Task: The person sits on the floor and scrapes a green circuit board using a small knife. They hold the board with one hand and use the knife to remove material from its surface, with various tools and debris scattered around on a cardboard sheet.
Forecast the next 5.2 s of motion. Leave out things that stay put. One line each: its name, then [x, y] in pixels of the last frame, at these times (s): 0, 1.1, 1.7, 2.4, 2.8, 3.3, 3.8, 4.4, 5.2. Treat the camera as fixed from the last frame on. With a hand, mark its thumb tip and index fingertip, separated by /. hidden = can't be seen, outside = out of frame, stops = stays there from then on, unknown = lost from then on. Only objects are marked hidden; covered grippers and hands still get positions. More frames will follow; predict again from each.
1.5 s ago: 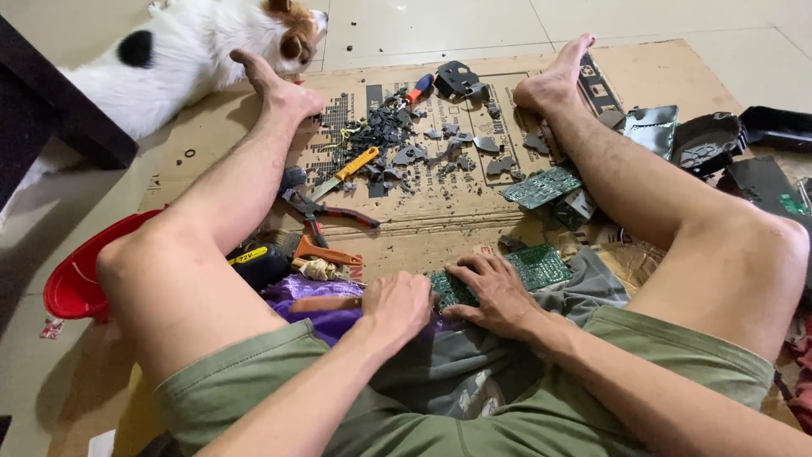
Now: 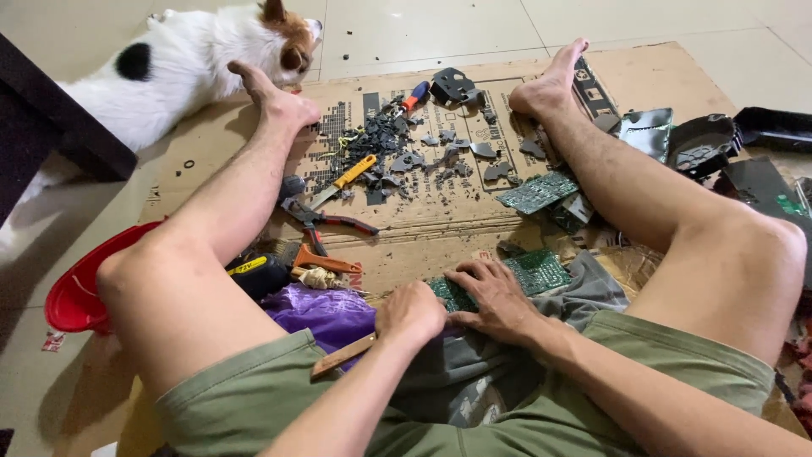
small knife with a wooden handle: [365, 343] [366, 343] [360, 300] [357, 294] [359, 306] [362, 296] [364, 303] [356, 305] [354, 294]
left hand: [441, 303]/[426, 308] [442, 299]/[427, 306] [425, 297]/[423, 304] [422, 290]/[420, 300] [423, 293]/[425, 309] [424, 291]/[421, 302] [433, 296]/[428, 300] [425, 301]/[418, 304] [419, 303]/[422, 309]
right hand: [444, 322]/[445, 273] [448, 318]/[452, 264] [446, 319]/[453, 262] [446, 322]/[453, 266] [444, 321]/[450, 263] [446, 322]/[452, 264] [445, 320]/[451, 264] [445, 322]/[449, 265] [463, 309]/[460, 264]

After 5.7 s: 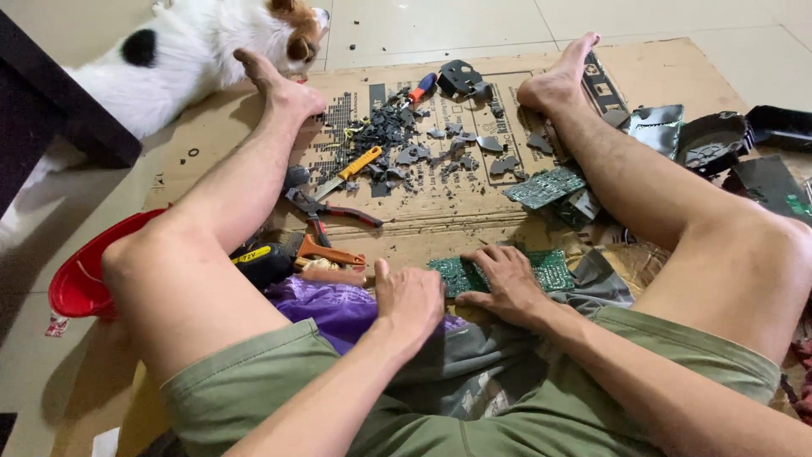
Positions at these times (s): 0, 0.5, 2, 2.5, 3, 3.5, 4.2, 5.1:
small knife with a wooden handle: [358, 278] hidden [423, 352] [425, 352] [427, 354] [360, 259] [364, 255] [361, 281]
left hand: [427, 284]/[428, 298] [442, 301]/[428, 308] [447, 300]/[453, 319] [444, 291]/[449, 312] [447, 290]/[455, 314] [429, 275]/[425, 279] [429, 280]/[425, 287] [441, 281]/[429, 289]

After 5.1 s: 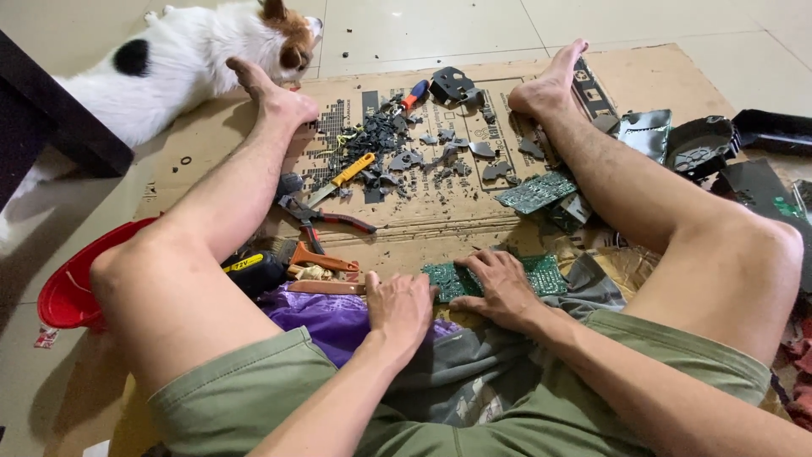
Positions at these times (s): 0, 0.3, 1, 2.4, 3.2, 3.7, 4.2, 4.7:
small knife with a wooden handle: [354, 288] [355, 286] [352, 290] [353, 291] [352, 292] [353, 294] [349, 309] [348, 305]
left hand: [434, 287]/[422, 295] [425, 291]/[420, 299] [428, 287]/[419, 293] [420, 294]/[424, 300] [419, 298]/[422, 304] [417, 291]/[421, 299] [429, 292]/[418, 304] [413, 302]/[418, 306]

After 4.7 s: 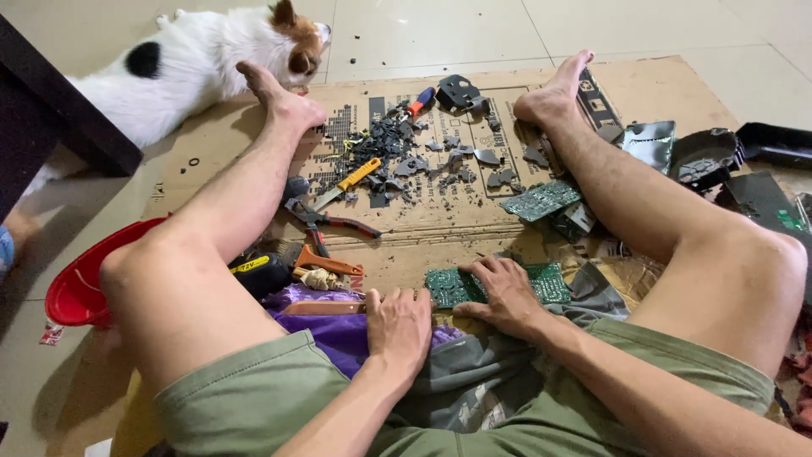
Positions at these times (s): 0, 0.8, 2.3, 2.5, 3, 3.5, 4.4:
small knife with a wooden handle: [351, 307] [357, 299] [358, 354] [362, 356] [376, 359] [382, 364] [352, 322]
left hand: [417, 307]/[422, 310] [417, 307]/[424, 308] [419, 318]/[420, 321] [426, 318]/[422, 311] [429, 312]/[426, 318] [435, 310]/[439, 322] [431, 303]/[422, 303]

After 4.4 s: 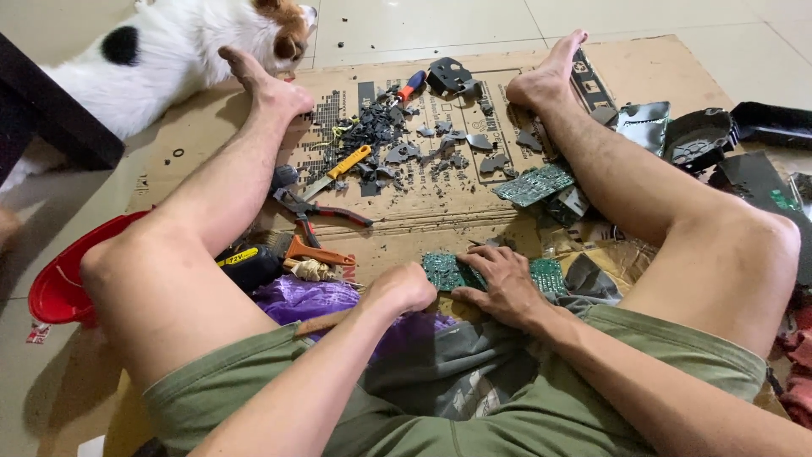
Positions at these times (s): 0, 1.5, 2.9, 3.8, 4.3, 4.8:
small knife with a wooden handle: [345, 317] [405, 368] [416, 362] [365, 315] [333, 286] [407, 356]
long green circuit board: [492, 273] [452, 265] [453, 264] [452, 263] [461, 261] [474, 262]
left hand: [425, 295]/[416, 295] [432, 323]/[425, 318] [441, 323]/[444, 347] [407, 319]/[410, 319] [396, 275]/[405, 283] [429, 309]/[442, 322]
right hand: [451, 294]/[457, 257] [458, 320]/[449, 246] [454, 325]/[452, 247] [455, 317]/[448, 244] [453, 301]/[441, 247] [444, 292]/[447, 254]

